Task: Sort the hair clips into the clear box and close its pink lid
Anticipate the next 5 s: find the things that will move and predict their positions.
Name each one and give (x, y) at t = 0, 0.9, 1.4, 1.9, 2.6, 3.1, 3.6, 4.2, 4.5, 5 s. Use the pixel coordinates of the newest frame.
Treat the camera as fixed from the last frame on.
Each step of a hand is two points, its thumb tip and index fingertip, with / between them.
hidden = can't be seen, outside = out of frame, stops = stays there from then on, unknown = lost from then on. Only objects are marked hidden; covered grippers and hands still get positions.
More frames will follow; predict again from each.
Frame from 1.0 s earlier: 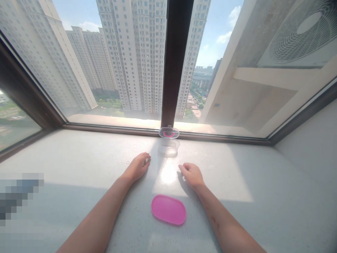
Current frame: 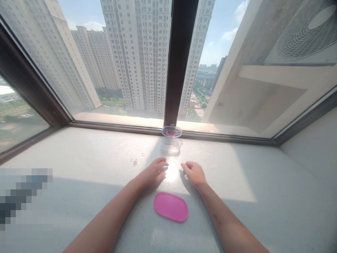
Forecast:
left hand: (165, 174)/(169, 166) (165, 177)/(172, 169) (148, 155)/(149, 148) (140, 153)/(140, 147) (153, 159)/(149, 151) (159, 163)/(163, 156) (163, 171)/(168, 161) (161, 179)/(168, 169) (161, 174)/(167, 170) (161, 168)/(165, 161)

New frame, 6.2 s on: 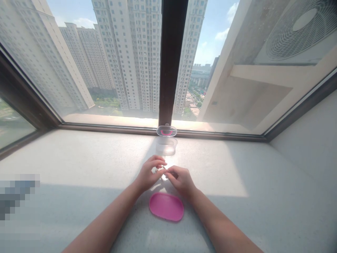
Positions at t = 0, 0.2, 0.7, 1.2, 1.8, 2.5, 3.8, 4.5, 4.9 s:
bunch of metal hair clips: (157, 171) (157, 172) (158, 171) (160, 170) (156, 169) (149, 170) (160, 171) (156, 167) (156, 169)
left hand: (166, 170)/(167, 167) (165, 170)/(166, 171) (161, 172)/(165, 162) (160, 172)/(159, 174) (156, 168)/(159, 169) (150, 162)/(152, 163) (162, 173)/(166, 171) (158, 165)/(161, 166) (157, 162)/(159, 164)
right hand: (167, 174)/(165, 175) (168, 173)/(164, 175) (170, 169)/(170, 173) (170, 169)/(171, 173) (170, 168)/(171, 172) (170, 168)/(171, 172) (172, 166)/(173, 172) (172, 165)/(171, 169) (173, 164)/(169, 164)

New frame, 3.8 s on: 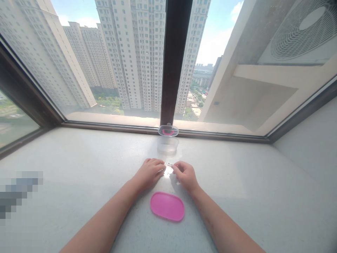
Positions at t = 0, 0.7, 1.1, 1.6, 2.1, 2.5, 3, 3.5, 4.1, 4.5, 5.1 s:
bunch of metal hair clips: (161, 170) (158, 167) (157, 168) (154, 170) (155, 168) (155, 167) (151, 173) (148, 169) (144, 165) stops
metal hair clip with wire loops: (171, 166) (171, 165) (171, 165) (178, 168) (174, 164) (176, 163) (174, 164) (175, 163) (174, 161) stops
metal hair clip with wire loops: hidden hidden hidden hidden (163, 162) (162, 161) (159, 154) (157, 155) (164, 158) stops
left hand: (163, 172)/(167, 170) (159, 164)/(162, 165) (158, 161)/(160, 163) (159, 161)/(159, 164) (159, 162)/(162, 160) (157, 159)/(160, 161) (158, 156)/(159, 154) (162, 159)/(161, 162) (165, 162)/(165, 164) stops
right hand: (173, 166)/(174, 171) (173, 165)/(172, 169) (174, 163)/(170, 163) (172, 169)/(174, 169) (174, 165)/(171, 166) (174, 163)/(171, 169) (170, 164)/(172, 168) (171, 168)/(173, 159) (170, 167)/(170, 164) stops

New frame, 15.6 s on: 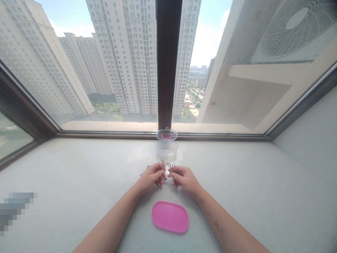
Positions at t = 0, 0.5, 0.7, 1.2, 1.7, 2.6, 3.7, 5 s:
metal hair clip with wire loops: (171, 168) (170, 168) (170, 168) (171, 170) (171, 171) (173, 172) (170, 173) (171, 176)
metal hair clip with wire loops: (164, 165) (164, 166) (165, 166) (166, 168) (167, 168) (167, 176) stops
left hand: (166, 171)/(165, 172) (166, 171)/(165, 173) (167, 172)/(166, 174) (167, 173)/(167, 175) (167, 172)/(167, 174) (169, 177)/(168, 177) stops
right hand: (170, 174)/(168, 172) (170, 173)/(167, 172) (170, 173)/(168, 172) (170, 174)/(170, 174) (170, 174)/(172, 174) (170, 175)/(173, 167) (174, 169)/(173, 172) (174, 177)/(171, 173)

